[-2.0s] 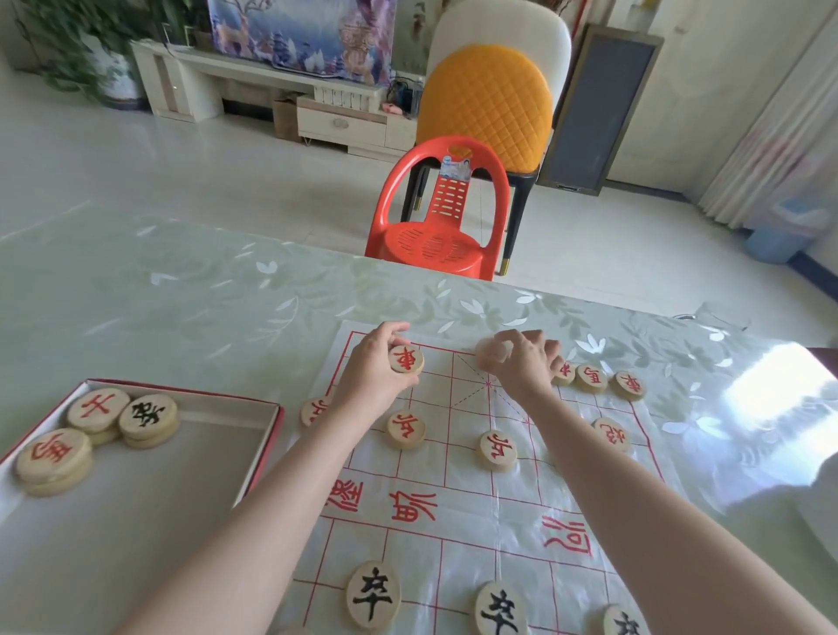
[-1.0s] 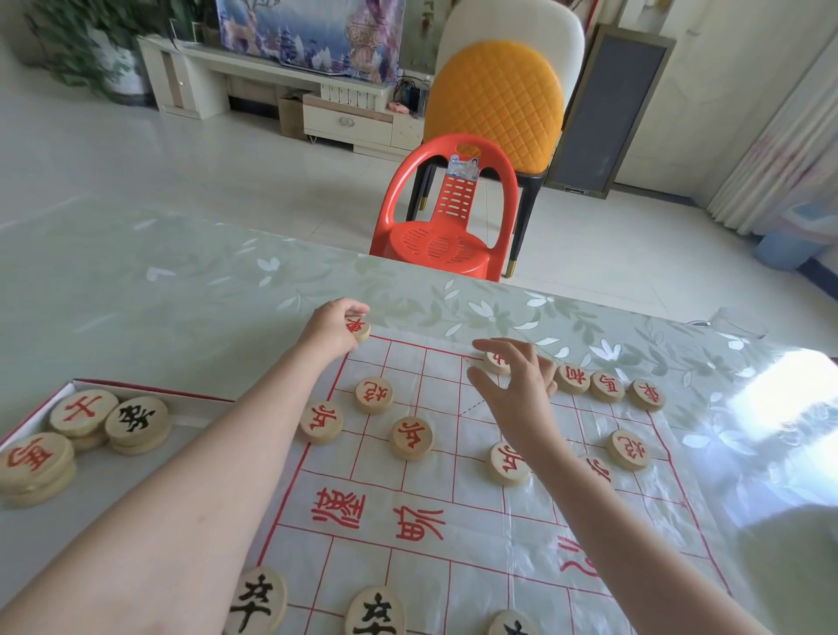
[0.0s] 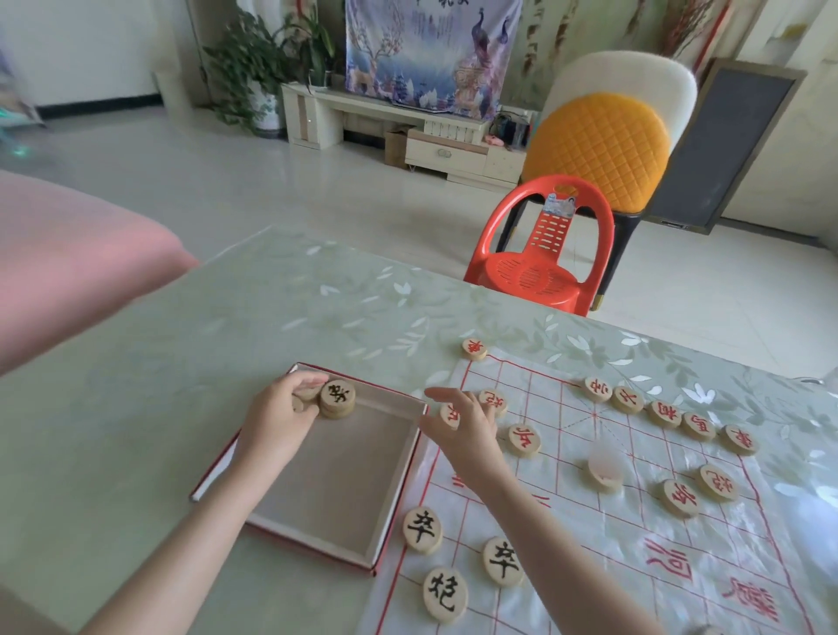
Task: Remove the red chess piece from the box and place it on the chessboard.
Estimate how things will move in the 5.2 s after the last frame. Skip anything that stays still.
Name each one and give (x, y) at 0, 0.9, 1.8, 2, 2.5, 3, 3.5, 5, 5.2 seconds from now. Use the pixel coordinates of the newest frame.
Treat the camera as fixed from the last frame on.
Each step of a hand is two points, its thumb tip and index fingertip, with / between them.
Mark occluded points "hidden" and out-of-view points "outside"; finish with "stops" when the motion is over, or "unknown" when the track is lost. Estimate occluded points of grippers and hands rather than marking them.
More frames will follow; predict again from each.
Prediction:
red horse chess piece: (280, 414) (267, 419) (250, 440) (279, 435) (498, 435) (571, 453) (543, 483) (620, 490) (617, 490)
red soldier chess piece: (289, 428) (289, 428) (305, 434) (349, 440) (575, 463) (647, 487) (668, 516) (776, 536) (776, 535)
left hand: (309, 409)/(329, 383) (286, 441)/(268, 405) (267, 464)/(257, 419) (296, 460)/(285, 414) (509, 465)/(505, 414) (584, 482)/(577, 432) (552, 514)/(543, 464) (622, 521)/(621, 472) (619, 522)/(619, 474)
right hand: (421, 413)/(424, 389) (347, 438)/(349, 408) (294, 446)/(309, 406) (341, 456)/(354, 418) (557, 478)/(571, 447) (630, 502)/(645, 472) (651, 530)/(669, 497) (765, 547)/(782, 514) (752, 533)/(777, 516)

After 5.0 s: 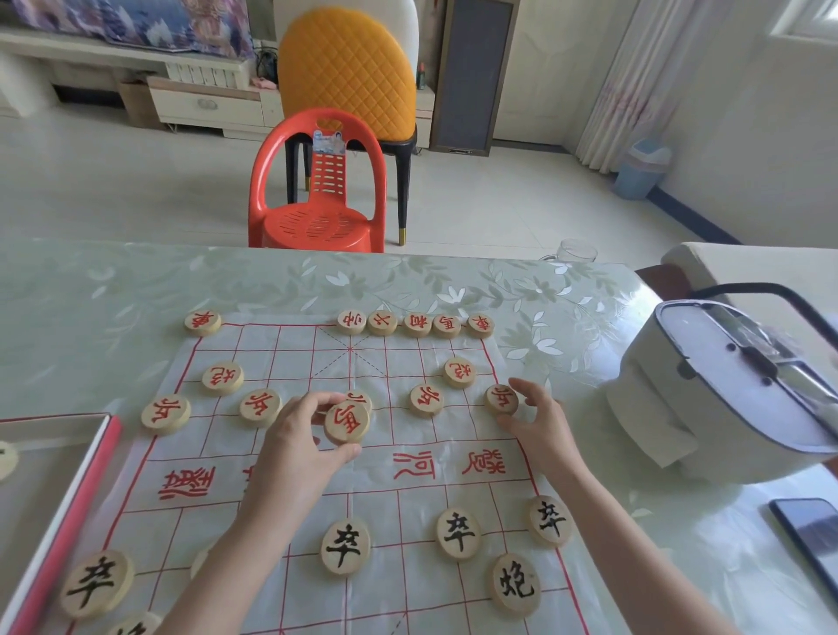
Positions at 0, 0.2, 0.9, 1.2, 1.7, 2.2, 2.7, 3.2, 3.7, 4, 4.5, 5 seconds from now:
red horse chess piece: (347, 422) (345, 424) (283, 371) (237, 327) stops
black elephant chess piece: (4, 460) (4, 460) (4, 460) (4, 460) (4, 460) (4, 460) (4, 460) (4, 460) (4, 460) (4, 460) outside outside
left hand: (359, 451)/(346, 402) (358, 453)/(345, 406) (297, 398)/(285, 356) (249, 351)/(240, 314) (243, 336)/(247, 302) (230, 338)/(230, 299) (225, 339)/(227, 303) (241, 326)/(233, 303) (48, 400)/(51, 368) outside outside outside
right hand: (494, 412)/(505, 379) (483, 405)/(504, 382) (360, 393)/(370, 360) (295, 389)/(302, 361) (302, 388)/(300, 363) (300, 394)/(297, 369) (298, 397)/(295, 372) (286, 405)/(279, 380) (240, 400)/(243, 374) (160, 443)/(162, 410) (77, 487)/(65, 450) outside

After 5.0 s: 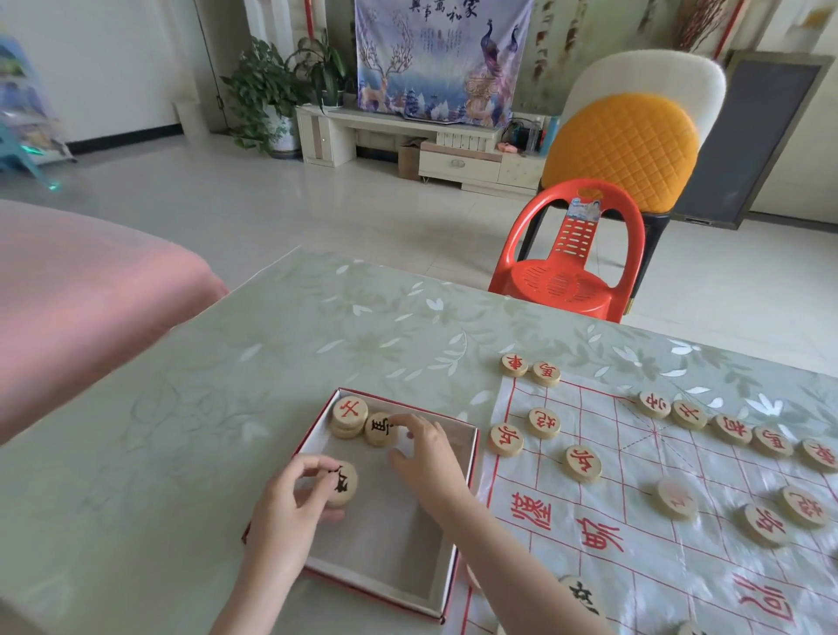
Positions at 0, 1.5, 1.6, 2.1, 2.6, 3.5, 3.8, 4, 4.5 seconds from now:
black elephant chess piece: (338, 482) outside outside outside outside outside outside stops
black horse chess piece: (381, 428) outside outside outside outside outside outside outside outside
left hand: (333, 479)/(341, 476) outside outside outside outside outside outside outside (390, 602)/(393, 559)
right hand: (396, 450)/(388, 415) outside outside outside outside outside outside outside outside/(608, 627)

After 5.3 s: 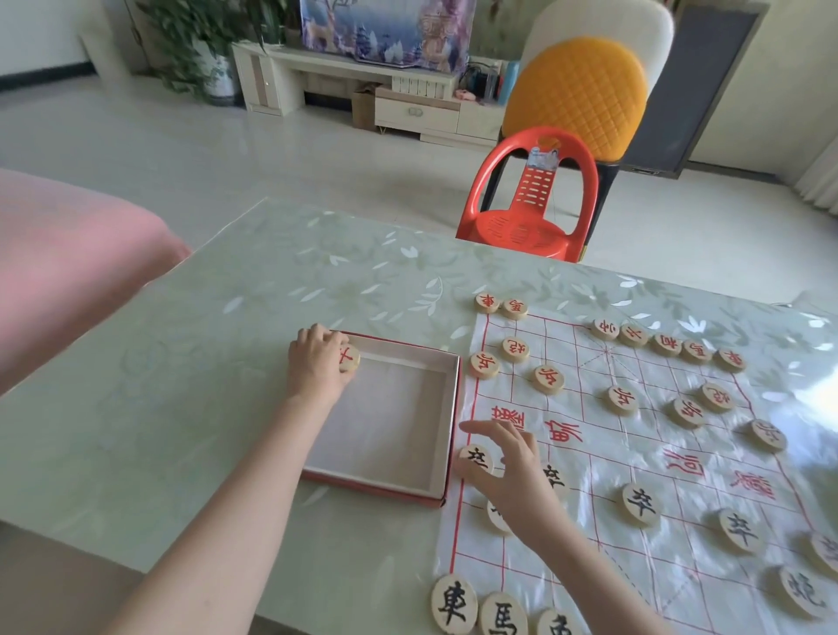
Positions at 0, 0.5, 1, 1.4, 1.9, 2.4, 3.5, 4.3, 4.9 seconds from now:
red advisor chess piece: (346, 357) (314, 407) (320, 428) (351, 403) (502, 367) (567, 318) (579, 325) stops
red elephant chess piece: (340, 365) (340, 365) (338, 373) (439, 370) (581, 369) (643, 366) (600, 327) (550, 316) (550, 316)
left hand: (347, 364)/(343, 339) (328, 424)/(315, 385) (335, 450)/(321, 408) (369, 426)/(353, 384) (519, 393)/(502, 340) (573, 339)/(570, 308) (537, 337)/(549, 320) (532, 358)/(545, 344) (523, 377)/(539, 360)
right hand: (459, 456)/(455, 422) (361, 376)/(359, 345) (331, 384)/(350, 359) (431, 389)/(441, 352) (566, 387)/(581, 353) (629, 379)/(644, 351) (586, 333)/(599, 312) (570, 326)/(573, 304) (574, 345)/(575, 328)

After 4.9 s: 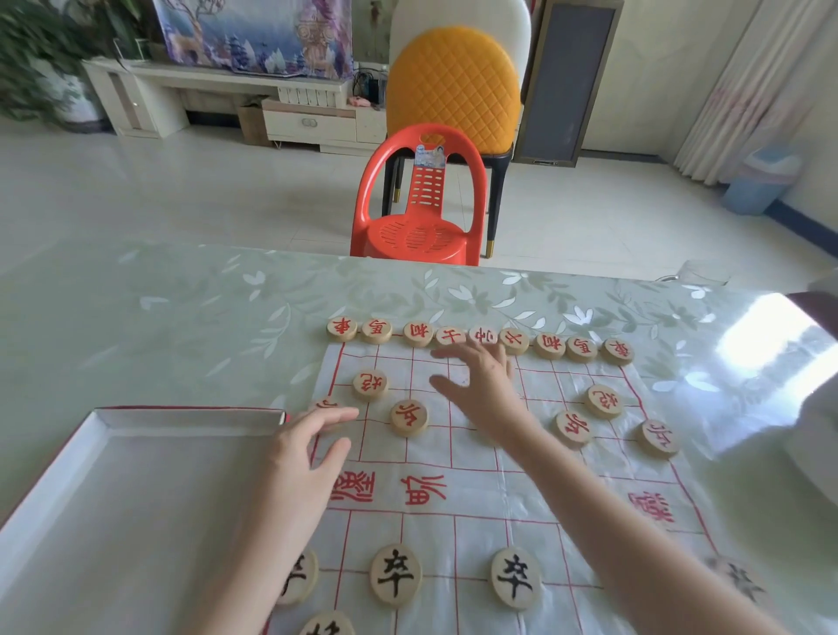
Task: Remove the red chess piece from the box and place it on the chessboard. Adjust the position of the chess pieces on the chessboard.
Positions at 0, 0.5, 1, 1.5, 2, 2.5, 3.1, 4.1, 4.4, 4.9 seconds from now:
left hand: (347, 436)/(363, 409) outside outside outside outside outside outside outside outside outside
right hand: (430, 371)/(431, 348) outside outside outside outside outside outside outside outside outside

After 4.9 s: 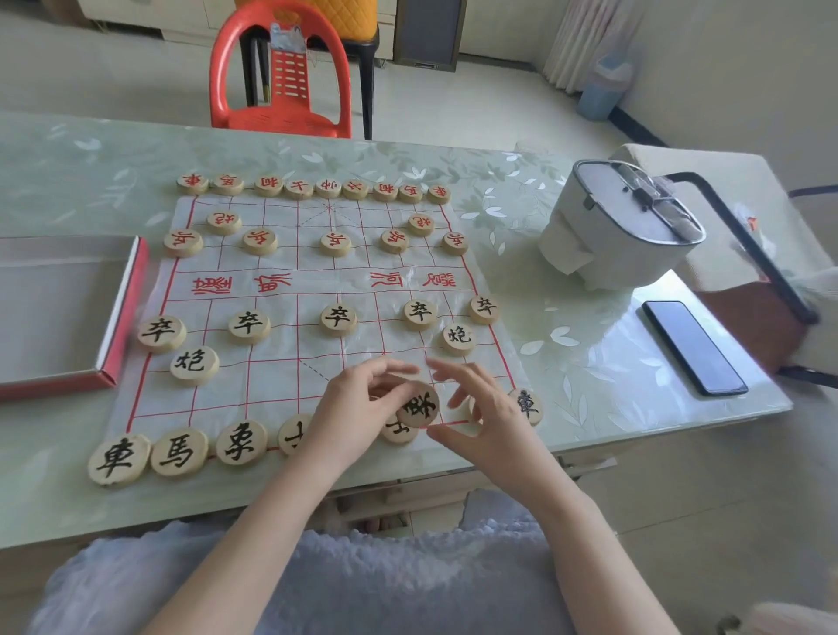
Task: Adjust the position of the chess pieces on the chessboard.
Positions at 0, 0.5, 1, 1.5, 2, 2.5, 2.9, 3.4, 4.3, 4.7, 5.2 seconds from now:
black elephant chess piece: (418, 405) (440, 410) stops
left hand: (421, 384)/(419, 367) (436, 392)/(419, 348) (420, 433)/(413, 377) (419, 436)/(412, 378) (417, 437)/(411, 381) (417, 438)/(410, 377) (420, 431)/(410, 373) (258, 346)/(253, 313) (215, 378)/(193, 341) (151, 331)/(136, 306) (180, 345)/(168, 312)
right hand: (426, 426)/(421, 364) (419, 430)/(422, 378) (426, 430)/(437, 381) (493, 427)/(502, 377) (475, 422)/(480, 385) (505, 416)/(517, 379) (506, 410)/(519, 367) (443, 338)/(461, 313) (411, 337)/(417, 306) (423, 325)/(429, 299) (425, 328)/(429, 305)

